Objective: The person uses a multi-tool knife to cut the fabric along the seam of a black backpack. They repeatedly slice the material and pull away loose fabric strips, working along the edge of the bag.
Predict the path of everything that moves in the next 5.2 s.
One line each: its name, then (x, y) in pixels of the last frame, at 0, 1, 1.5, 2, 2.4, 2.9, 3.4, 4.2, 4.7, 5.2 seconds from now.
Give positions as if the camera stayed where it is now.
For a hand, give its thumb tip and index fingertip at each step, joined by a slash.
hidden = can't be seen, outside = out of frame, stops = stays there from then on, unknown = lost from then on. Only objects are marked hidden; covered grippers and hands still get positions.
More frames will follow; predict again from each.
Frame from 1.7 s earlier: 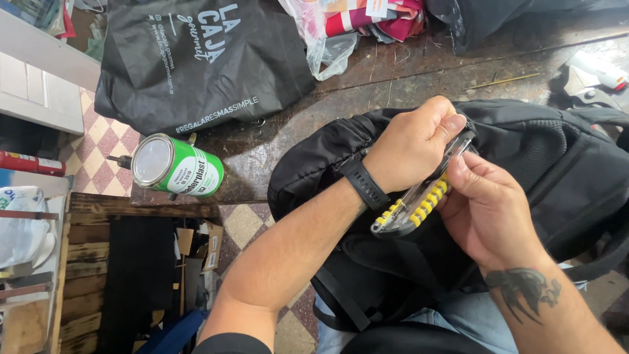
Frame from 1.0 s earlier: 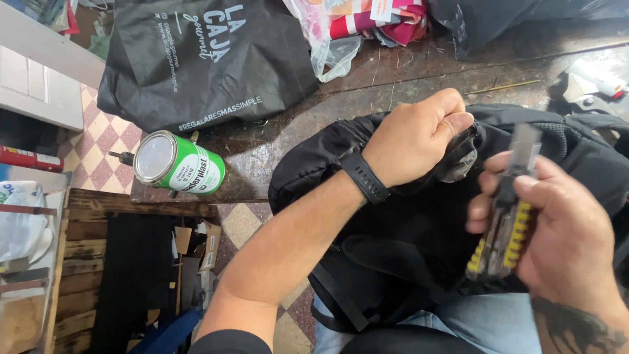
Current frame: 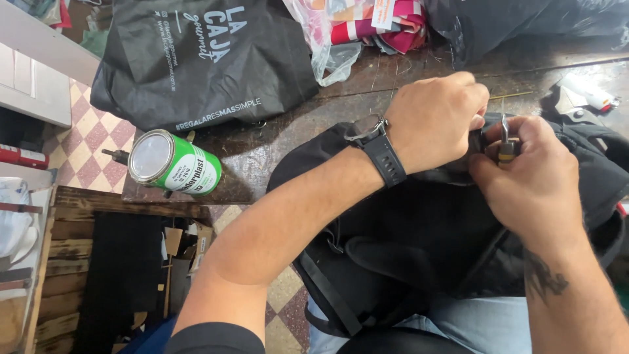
yellow and black utility knife: (505, 152) (580, 155) (512, 146) (519, 142) (545, 136) (518, 132) (528, 138) (524, 139) (502, 134) (498, 144)
black backpack: (437, 226) (418, 197) (409, 199) (408, 198) (405, 199) (406, 203) (408, 205) (410, 204) (408, 205) (404, 203)
left hand: (478, 117)/(469, 119) (463, 111)/(466, 114) (471, 115)/(474, 115) (470, 110)/(472, 112) (458, 110)/(467, 114) (472, 113)/(470, 114) (472, 113)/(472, 111) (469, 107)/(469, 109) (468, 109)/(469, 109) (462, 106)/(463, 110)
right hand: (477, 160)/(489, 143) (576, 170)/(556, 131) (532, 162)/(498, 140) (553, 166)/(506, 138) (566, 175)/(517, 144) (520, 146)/(501, 130) (524, 151)/(501, 130) (529, 159)/(504, 136) (501, 143)/(480, 127) (490, 148)/(477, 127)

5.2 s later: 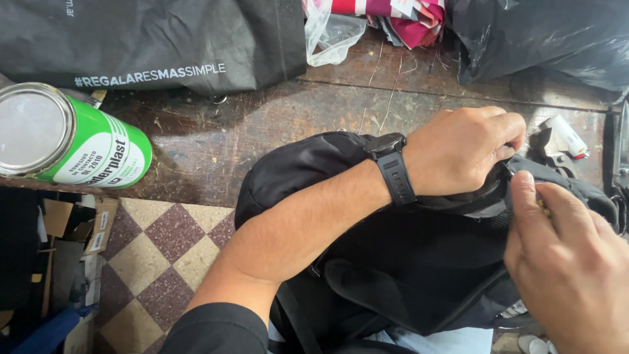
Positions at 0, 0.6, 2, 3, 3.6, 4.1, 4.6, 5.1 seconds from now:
yellow and black utility knife: (541, 203) (557, 208) (551, 225) (542, 209) (533, 204) (520, 193) (548, 268) (535, 289)
black backpack: (413, 244) (416, 246) (425, 249) (450, 264) (456, 270) (454, 269) (486, 293) (476, 289)
left hand: (505, 148)/(505, 152) (506, 148)/(507, 152) (515, 153)/(517, 155) (507, 252)/(483, 223) (489, 255)/(465, 268) (486, 269)/(456, 284) (435, 227)/(442, 214) (429, 198)/(443, 195)
right hand: (525, 203)/(520, 177) (543, 209)/(530, 185) (545, 222)/(540, 199) (508, 202)/(538, 200) (521, 184)/(524, 191) (511, 177)/(508, 185) (528, 227)/(537, 224) (521, 254)/(543, 243)

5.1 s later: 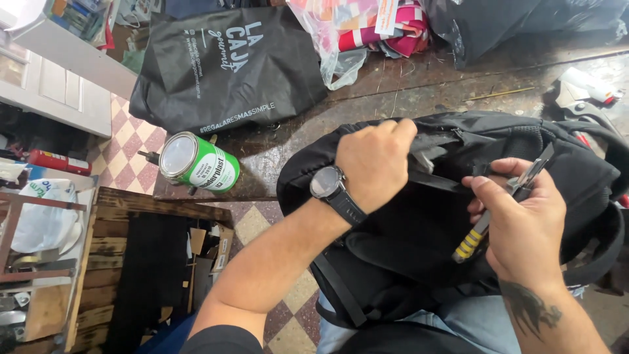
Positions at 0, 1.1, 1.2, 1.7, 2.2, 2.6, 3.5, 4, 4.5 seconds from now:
yellow and black utility knife: (499, 208) (499, 171) (499, 163) (465, 167) (433, 158) (432, 171) (437, 209) (437, 198) (454, 217)
black backpack: (447, 216) (444, 217) (443, 217) (435, 213) (429, 212) (425, 213) (431, 214) stops
left hand: (391, 149)/(401, 145) (385, 157)/(392, 165) (379, 150)/(390, 156) (389, 154)/(397, 132) (396, 137)/(403, 133) (395, 137)/(402, 135) (426, 152)/(429, 148) (445, 140)/(434, 153) (441, 136)/(438, 145)
right hand: (477, 179)/(497, 167) (471, 160)/(485, 134) (470, 154)/(497, 132) (437, 158)/(449, 141) (401, 147)/(445, 116) (413, 165)/(436, 124) (415, 186)/(433, 168) (417, 173)/(422, 170) (430, 203)/(432, 182)

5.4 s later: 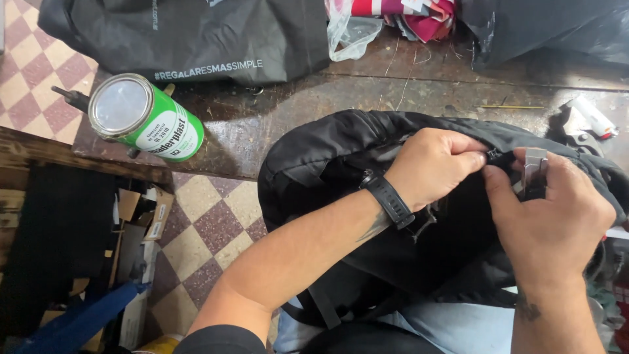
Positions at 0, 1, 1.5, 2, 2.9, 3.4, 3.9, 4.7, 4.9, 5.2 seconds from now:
yellow and black utility knife: (532, 189) (529, 194) (542, 197) (503, 241) (486, 206) (485, 207) (488, 205) (531, 230) (518, 229) (512, 230)
black backpack: (437, 216) (430, 214) (432, 215) (425, 207) (417, 209) (419, 209) (422, 211) stops
left hand: (482, 159)/(491, 154) (470, 166)/(490, 151) (472, 163)/(487, 154) (476, 158)/(486, 155) (466, 158)/(480, 152) (467, 158)/(480, 154) (465, 156)/(477, 156) (469, 164)/(478, 162) (470, 163)/(479, 159) (476, 167)/(483, 163)
right hand: (496, 169)/(524, 162) (509, 158)/(508, 161) (534, 179)/(528, 160) (516, 228)/(502, 193) (480, 201)/(489, 174) (479, 200)/(489, 176) (482, 199)/(490, 174) (521, 197)/(509, 174) (509, 200)/(505, 176) (503, 202)/(502, 177)

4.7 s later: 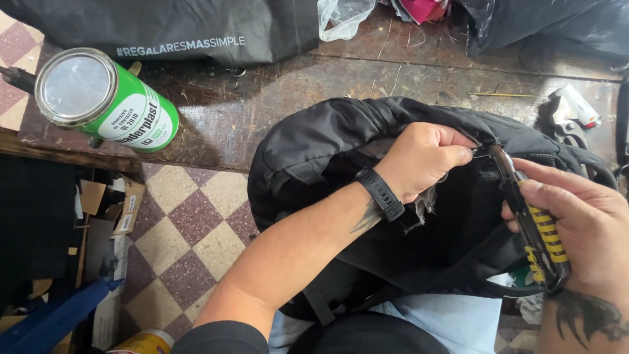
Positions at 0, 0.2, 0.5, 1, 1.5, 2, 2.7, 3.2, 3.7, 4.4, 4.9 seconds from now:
yellow and black utility knife: (533, 222) (521, 222) (517, 223) (505, 219) (552, 227) (528, 241) (578, 223) (545, 144) (546, 146) (540, 149) (578, 175)
black backpack: (423, 206) (423, 206) (422, 207) (419, 205) (428, 205) (453, 249) (472, 236) (441, 212) stops
left hand: (470, 154)/(477, 152) (471, 154)/(479, 149) (477, 157)/(484, 153) (475, 148)/(474, 158) (442, 201)/(437, 216) (190, 247)/(209, 247) (279, 130)/(275, 108) (456, 166)/(457, 159) (448, 129)/(440, 115) (460, 171)/(448, 163) (465, 197)/(427, 201)
right hand: (525, 189)/(511, 164) (514, 192)/(508, 167) (508, 195)/(507, 168) (500, 191)/(503, 164) (561, 216)/(551, 187) (545, 203)/(523, 184) (568, 194)/(578, 167) (529, 149)/(535, 123) (524, 141)/(548, 160) (526, 144)/(540, 147) (547, 161)/(545, 154)

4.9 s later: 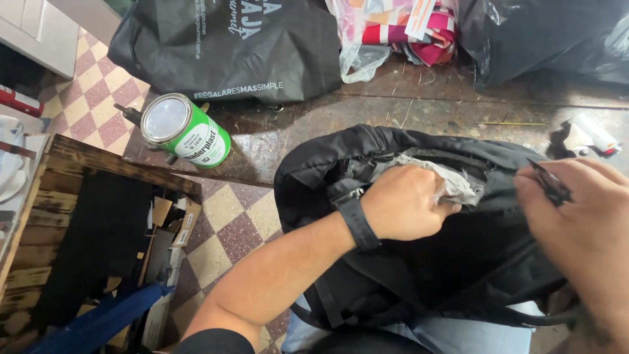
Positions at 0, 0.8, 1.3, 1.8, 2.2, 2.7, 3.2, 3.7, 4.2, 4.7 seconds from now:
yellow and black utility knife: (555, 189) (497, 162) (539, 200) (620, 242) (564, 168) (621, 198) (506, 187) (416, 178) (422, 176) (374, 144)
black backpack: (442, 228) (443, 230) (439, 231) (446, 229) (446, 228) (449, 232) (437, 230) (427, 226) (419, 221) (426, 226)
left hand: (453, 208)/(418, 209) (436, 167)/(410, 178) (483, 192)/(466, 201) (441, 220)/(439, 193) (482, 220)/(460, 193) (519, 223)/(490, 201) (377, 185)/(361, 171) (348, 187)/(353, 190) (356, 165)/(345, 175) (352, 172)/(350, 179)
right hand: (525, 176)/(525, 171) (496, 174)/(478, 133) (510, 204)/(505, 172) outside/(607, 142) (529, 182)/(537, 141) (574, 177)/(586, 159) unknown

